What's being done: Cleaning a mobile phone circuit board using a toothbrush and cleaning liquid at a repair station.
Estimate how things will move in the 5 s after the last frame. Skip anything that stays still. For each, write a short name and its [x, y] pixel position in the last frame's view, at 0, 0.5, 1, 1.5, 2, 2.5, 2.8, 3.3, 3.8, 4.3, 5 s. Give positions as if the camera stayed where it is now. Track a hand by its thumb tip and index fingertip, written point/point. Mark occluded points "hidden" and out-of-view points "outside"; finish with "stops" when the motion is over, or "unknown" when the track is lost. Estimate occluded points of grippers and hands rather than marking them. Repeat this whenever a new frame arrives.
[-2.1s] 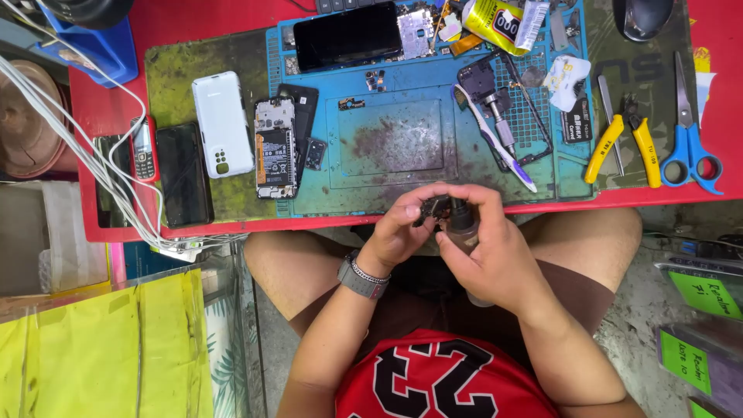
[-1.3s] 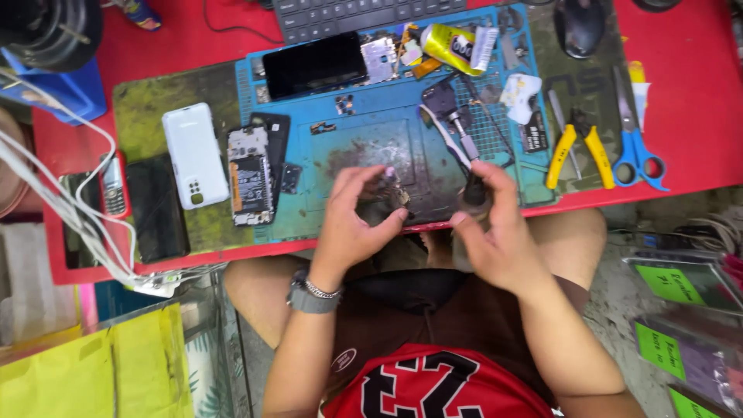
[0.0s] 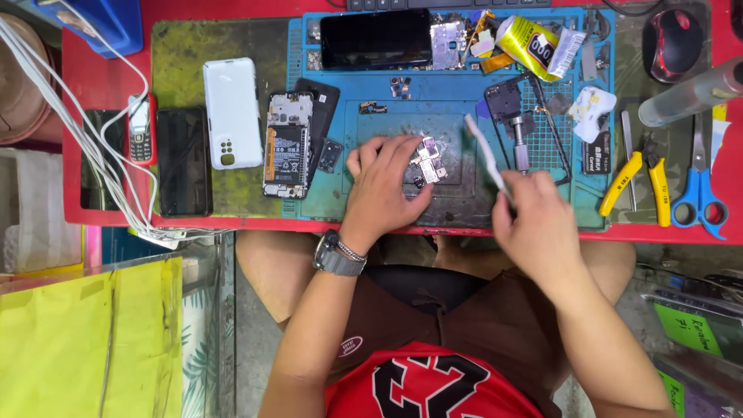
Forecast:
white and purple toothbrush: [493, 166] [457, 197] [454, 194] [449, 190] [465, 178] [450, 194] [460, 180] [462, 184] [452, 190] [478, 173] [455, 204]
right hand: [504, 198]/[502, 177] [473, 237]/[464, 221] [466, 237]/[459, 217] [457, 227]/[450, 215] [469, 208]/[462, 202] [461, 228]/[452, 217] [470, 208]/[461, 199] [467, 221]/[462, 212] [456, 225]/[453, 213] [480, 204]/[475, 192] [461, 235]/[458, 231]

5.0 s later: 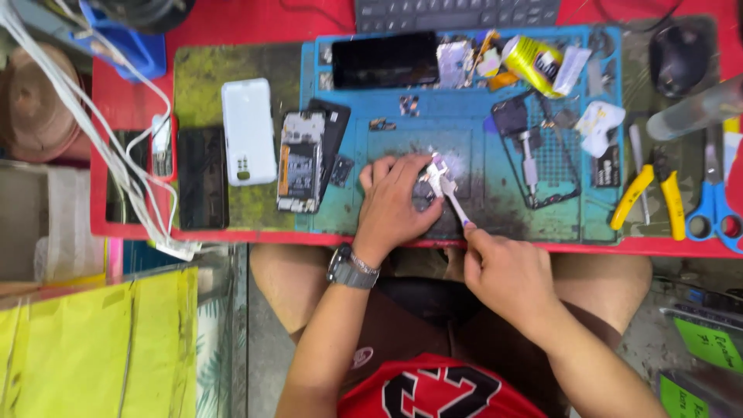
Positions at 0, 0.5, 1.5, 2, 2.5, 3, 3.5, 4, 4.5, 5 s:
white and purple toothbrush: [463, 219] [459, 203] [456, 187] [472, 172] [464, 195] [462, 204] [460, 200] [465, 220] [461, 206] [465, 217]
right hand: [471, 248]/[468, 244] [465, 234]/[463, 230] [455, 213]/[451, 196] [474, 198]/[470, 184] [470, 227]/[464, 210] [474, 229]/[466, 222] [469, 229]/[468, 228] [473, 248]/[473, 245] [469, 234]/[467, 234] [476, 244]/[470, 241]

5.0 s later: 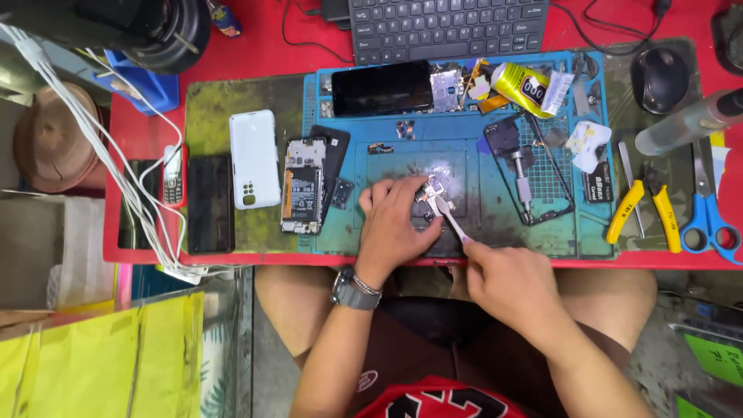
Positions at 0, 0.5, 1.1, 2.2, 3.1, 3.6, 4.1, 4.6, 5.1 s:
white and purple toothbrush: [462, 236] [465, 230] [471, 234] [467, 231] [473, 214] [479, 218] [472, 225] [476, 223] [473, 235]
right hand: [473, 263]/[468, 260] [474, 259]/[476, 255] [488, 263]/[489, 263] [470, 255]/[468, 246] [475, 244]/[471, 231] [480, 248]/[477, 237] [480, 251]/[474, 242] [487, 250]/[481, 246] [490, 255]/[478, 246]

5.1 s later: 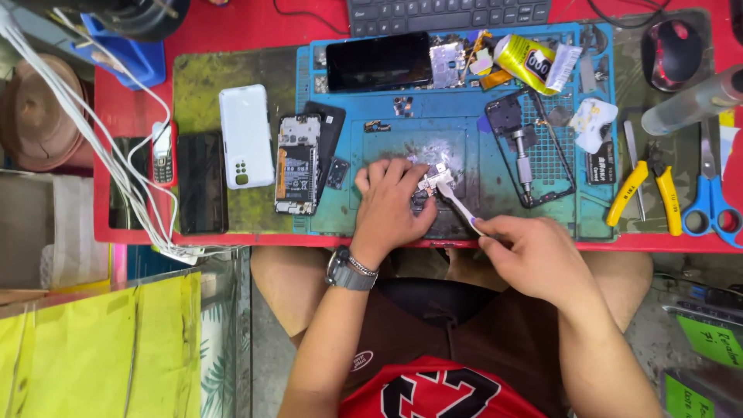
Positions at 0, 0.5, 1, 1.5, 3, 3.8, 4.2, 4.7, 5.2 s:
white and purple toothbrush: [470, 218] [469, 216] [444, 217] [455, 211] [474, 210] [468, 212] [465, 196] [472, 205] [469, 204]
right hand: [487, 239]/[476, 229] [477, 242]/[466, 216] [451, 245]/[445, 234] [456, 234]/[454, 224] [477, 232]/[474, 218] [477, 238]/[472, 227] [472, 220]/[465, 209] [482, 229]/[473, 220] [475, 231]/[470, 220]

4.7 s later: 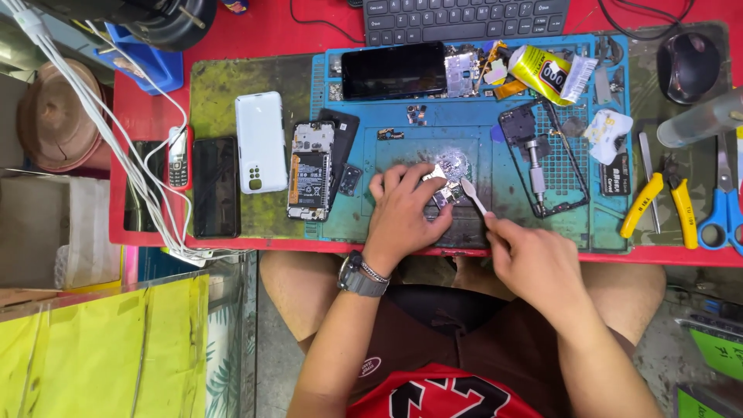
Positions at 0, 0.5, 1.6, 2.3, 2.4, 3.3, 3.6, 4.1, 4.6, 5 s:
white and purple toothbrush: [485, 214] [482, 213] [476, 220] [472, 227] [473, 219] [469, 208] [465, 204] [462, 205] [467, 205] [471, 196]
left hand: [449, 208]/[444, 184] [448, 209]/[442, 184] [449, 209]/[442, 180] [443, 212]/[441, 172] [444, 213]/[441, 170] stops
right hand: [495, 238]/[486, 229] [487, 240]/[483, 229] [483, 245]/[475, 233] [485, 254]/[475, 242] [488, 243]/[473, 231] [475, 227]/[465, 217] [473, 220]/[465, 211] [467, 223]/[459, 213] [470, 226]/[463, 220] [475, 209]/[469, 198]

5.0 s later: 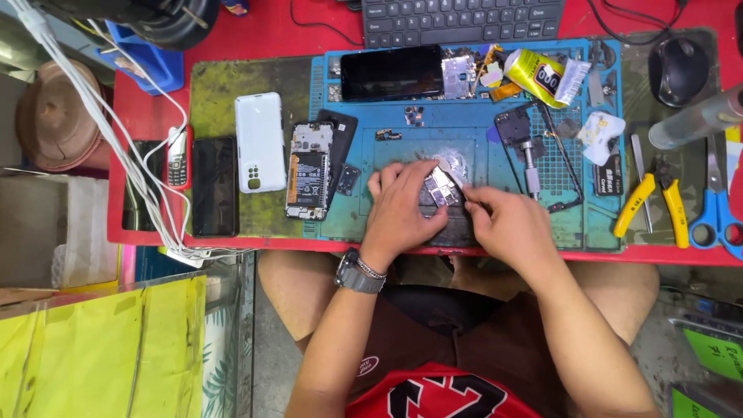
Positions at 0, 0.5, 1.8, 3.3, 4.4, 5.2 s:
white and purple toothbrush: [468, 194] [463, 190] [461, 204] [464, 204] [464, 207] [476, 226]
right hand: [472, 206]/[466, 196] [469, 207]/[459, 196] [466, 232]/[459, 214] [468, 224]/[459, 214] [474, 223]/[467, 220] [487, 238]/[473, 234]

